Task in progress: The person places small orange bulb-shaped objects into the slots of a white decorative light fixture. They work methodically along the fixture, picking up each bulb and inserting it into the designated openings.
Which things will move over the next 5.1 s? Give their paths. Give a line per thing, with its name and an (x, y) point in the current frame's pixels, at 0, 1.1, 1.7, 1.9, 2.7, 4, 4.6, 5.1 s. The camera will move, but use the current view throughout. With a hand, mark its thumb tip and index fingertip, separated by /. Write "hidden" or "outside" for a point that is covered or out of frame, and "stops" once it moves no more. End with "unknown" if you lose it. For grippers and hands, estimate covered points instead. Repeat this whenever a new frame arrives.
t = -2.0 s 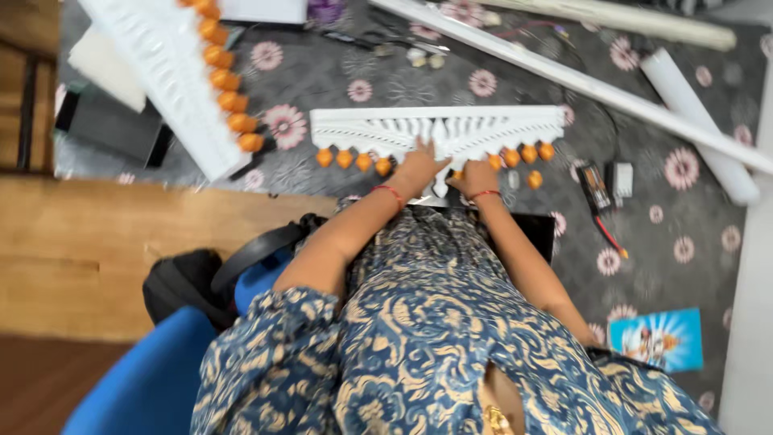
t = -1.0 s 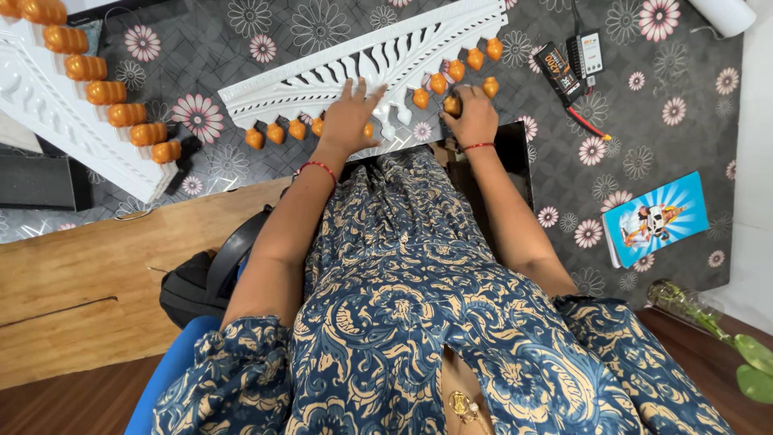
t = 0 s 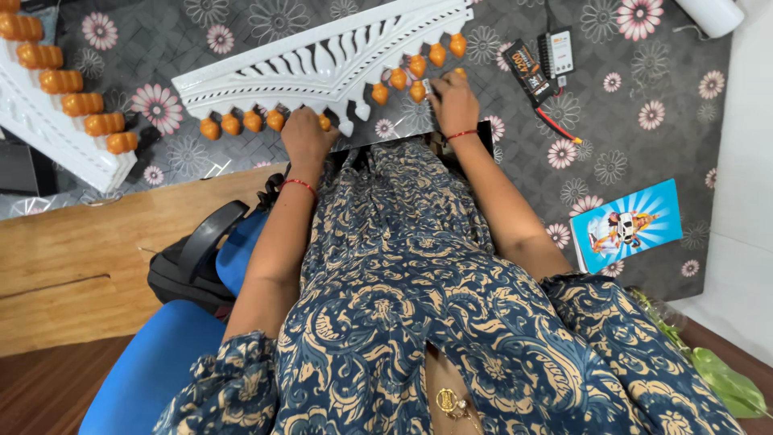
orange bulb-shaped cap: (324, 122) (310, 123) (304, 122) (305, 122) (311, 124) (425, 70) stops
left hand: (332, 130)/(314, 125) (313, 119)/(299, 129) (327, 120)/(309, 123) (331, 123)/(313, 126) (340, 136)/(329, 136) (291, 110)/(281, 108) (273, 100)/(268, 100) (328, 114)/(321, 112)
right hand: (430, 98)/(433, 85) (531, 155)/(549, 145) (348, 120)/(324, 97) (347, 117)/(329, 100) (343, 134)/(324, 115) (379, 104)/(370, 67) (356, 109)/(336, 74) (339, 96)/(334, 81)

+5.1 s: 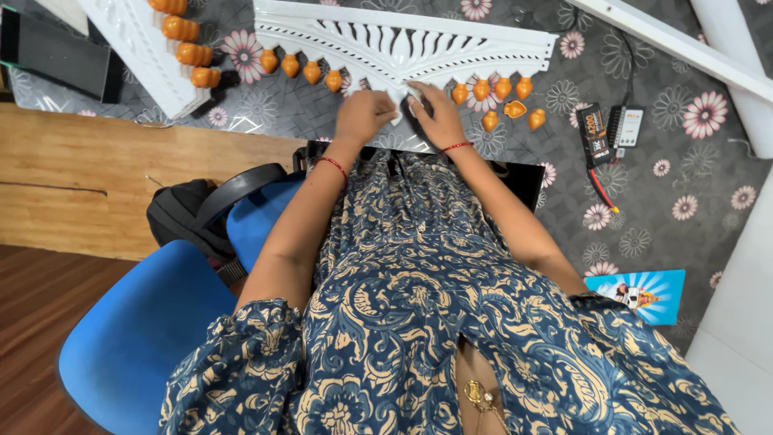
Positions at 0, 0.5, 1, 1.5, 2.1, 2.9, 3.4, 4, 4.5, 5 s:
orange bulb-shaped cap: hidden (483, 112) (491, 117) (500, 105) stops
orange bulb-shaped cap: (333, 81) (338, 77) (339, 79) (340, 80) (339, 87) (421, 107) (487, 112) stops
orange bulb-shaped cap: (312, 73) (312, 73) (312, 73) (312, 73) (312, 73) (318, 73) hidden hidden hidden (329, 80)
left hand: (397, 114)/(391, 109) (344, 88)/(333, 62) (347, 76)/(333, 66) (351, 85)/(329, 78) (345, 98)/(340, 83) (345, 78)/(339, 74) (328, 67)/(318, 61) (333, 65)/(318, 50) (325, 54)/(328, 55) (338, 76)/(326, 75)
right hand: (413, 100)/(411, 85) (473, 112)/(477, 102) (490, 124)/(501, 107) (407, 107)/(387, 76) (403, 103)/(391, 79) (413, 109)/(413, 103) (478, 124)/(486, 100) (432, 98)/(436, 62) (429, 97)/(433, 61) (404, 97)/(406, 64)

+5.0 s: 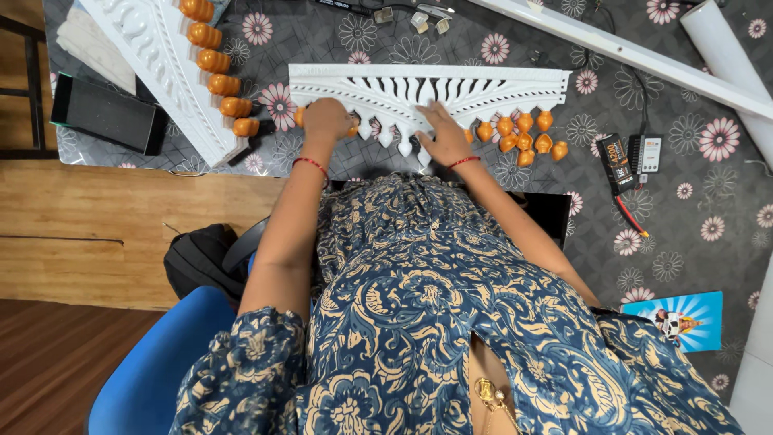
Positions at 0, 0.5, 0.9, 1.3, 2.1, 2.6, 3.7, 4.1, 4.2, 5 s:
orange bulb-shaped cap: (351, 124) (411, 114) (487, 132) (500, 140) (499, 131) stops
orange bulb-shaped cap: hidden (321, 121) (320, 123) (318, 124) hidden hidden (488, 144) hidden hidden hidden
orange bulb-shaped cap: (301, 117) (301, 117) (301, 117) (301, 117) (301, 117) (301, 117) (289, 98) (287, 96) (287, 96) (348, 100)
left hand: (354, 121)/(342, 120) (406, 111)/(407, 107) (332, 119)/(320, 108) (326, 130)/(309, 124) (318, 113)/(302, 106) (318, 109)/(314, 110) (296, 103)/(276, 92) (300, 94)/(282, 89) (299, 96)/(286, 92) (297, 104)/(290, 98)
right hand: (418, 137)/(418, 107) (406, 130)/(403, 111) (480, 147)/(480, 138) (490, 155)/(497, 137) (437, 148)/(437, 111) (435, 143)/(435, 107) (478, 144)/(484, 133) (448, 138)/(452, 111) stops

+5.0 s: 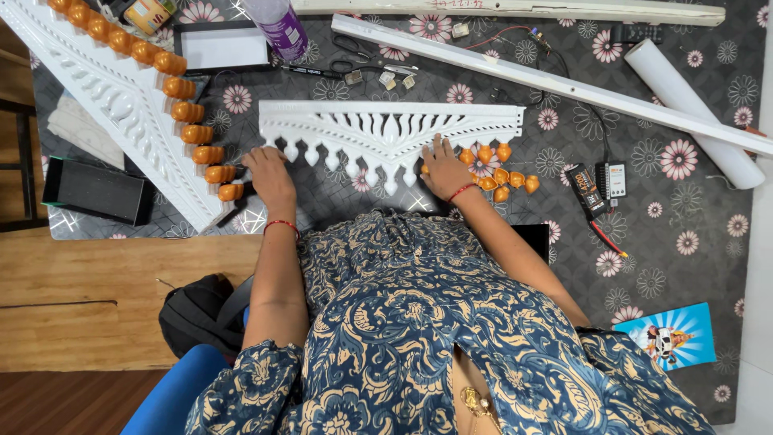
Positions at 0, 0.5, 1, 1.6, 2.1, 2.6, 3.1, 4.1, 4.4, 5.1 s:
orange bulb-shaped cap: (329, 154) (375, 155) (448, 189) hidden hidden hidden hidden hidden hidden hidden
orange bulb-shaped cap: (426, 169) (426, 169) (426, 169) (423, 169) (428, 169) (427, 173) (427, 183) (417, 196) stops
left hand: (281, 157)/(273, 153) (378, 164)/(374, 147) (365, 180)/(363, 127) (367, 183)/(358, 125) (366, 197)/(361, 130) (359, 204)/(364, 131) (351, 203)/(365, 131) (344, 182)/(312, 151) (316, 151)/(320, 148) (317, 154)/(331, 157)
right hand: (423, 176)/(426, 146) (424, 155)/(415, 149) (442, 196)/(445, 184) (420, 174)/(435, 167) (425, 171)/(441, 166) (427, 179)/(444, 166) (434, 187)/(448, 179) (453, 149)/(461, 145) (445, 147)/(461, 143) (441, 154)/(464, 149)

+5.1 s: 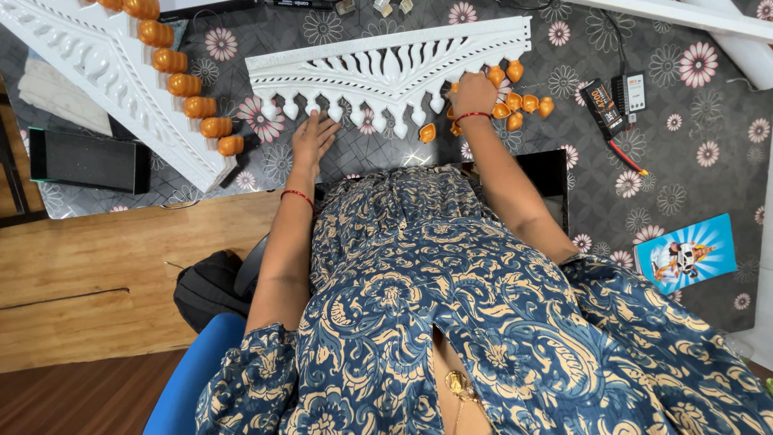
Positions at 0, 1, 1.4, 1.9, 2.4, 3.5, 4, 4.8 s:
white carved decorative panel: (391, 71) (375, 84) (378, 88) (393, 89) (390, 85) (371, 87) (368, 85) (363, 83)
orange bulb-shaped cap: (454, 88) (442, 90) (440, 91) (453, 88) (456, 78) (442, 135) stops
orange bulb-shaped cap: (477, 76) (477, 76) (477, 76) (477, 76) (477, 76) (455, 70) (453, 71) (449, 100)
left hand: (314, 102)/(329, 106) (338, 112)/(334, 115) (339, 124)/(335, 122) (349, 127)/(345, 126) (346, 123)/(346, 121) (359, 118)/(343, 118) (358, 118)/(342, 118) (347, 113)/(334, 115)
right hand: (443, 91)/(467, 83) (427, 94)/(447, 87) (428, 100)/(447, 89) (437, 96)/(454, 90) (450, 86)/(455, 71) (451, 69)/(459, 59) (448, 72)/(460, 59) (463, 71)/(474, 64)

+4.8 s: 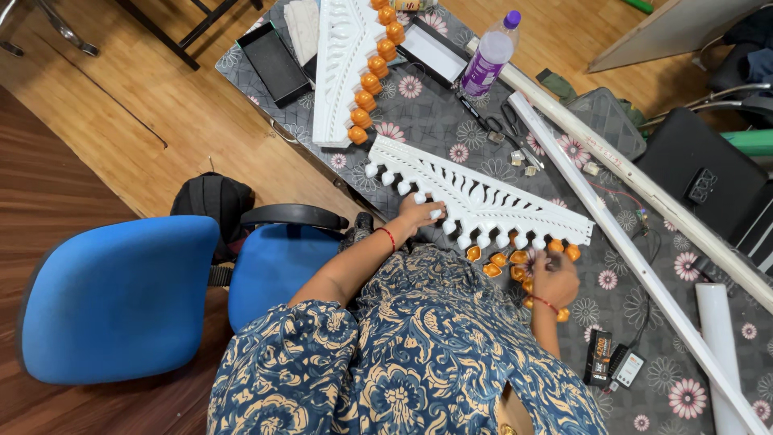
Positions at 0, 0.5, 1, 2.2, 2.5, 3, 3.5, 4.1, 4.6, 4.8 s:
white carved decorative panel: (476, 197) (470, 202) (463, 205) (466, 204) (455, 197) (446, 193) (437, 192) (433, 195) (421, 188) (418, 185)
orange bulb-shaped cap: (572, 253) (572, 253) (572, 253) (568, 253) (557, 257) (524, 281) (527, 273) hidden hidden hidden
left hand: (444, 202)/(433, 195) (436, 208)/(429, 202) (427, 211)/(422, 209) (426, 208)/(420, 207) (417, 193)/(412, 194) (405, 184)/(401, 188) (396, 188)/(393, 190) (393, 196)/(390, 199) (390, 191)/(372, 180) (383, 190)/(362, 172)
right hand: (538, 252)/(548, 255) (549, 237)/(544, 248) (540, 247)/(548, 251) (562, 251)/(574, 246) (556, 264)/(565, 256) (455, 276)/(462, 246) (477, 264)/(487, 254) (507, 294)/(529, 282) (529, 292)/(539, 285) (534, 289)/(546, 282)

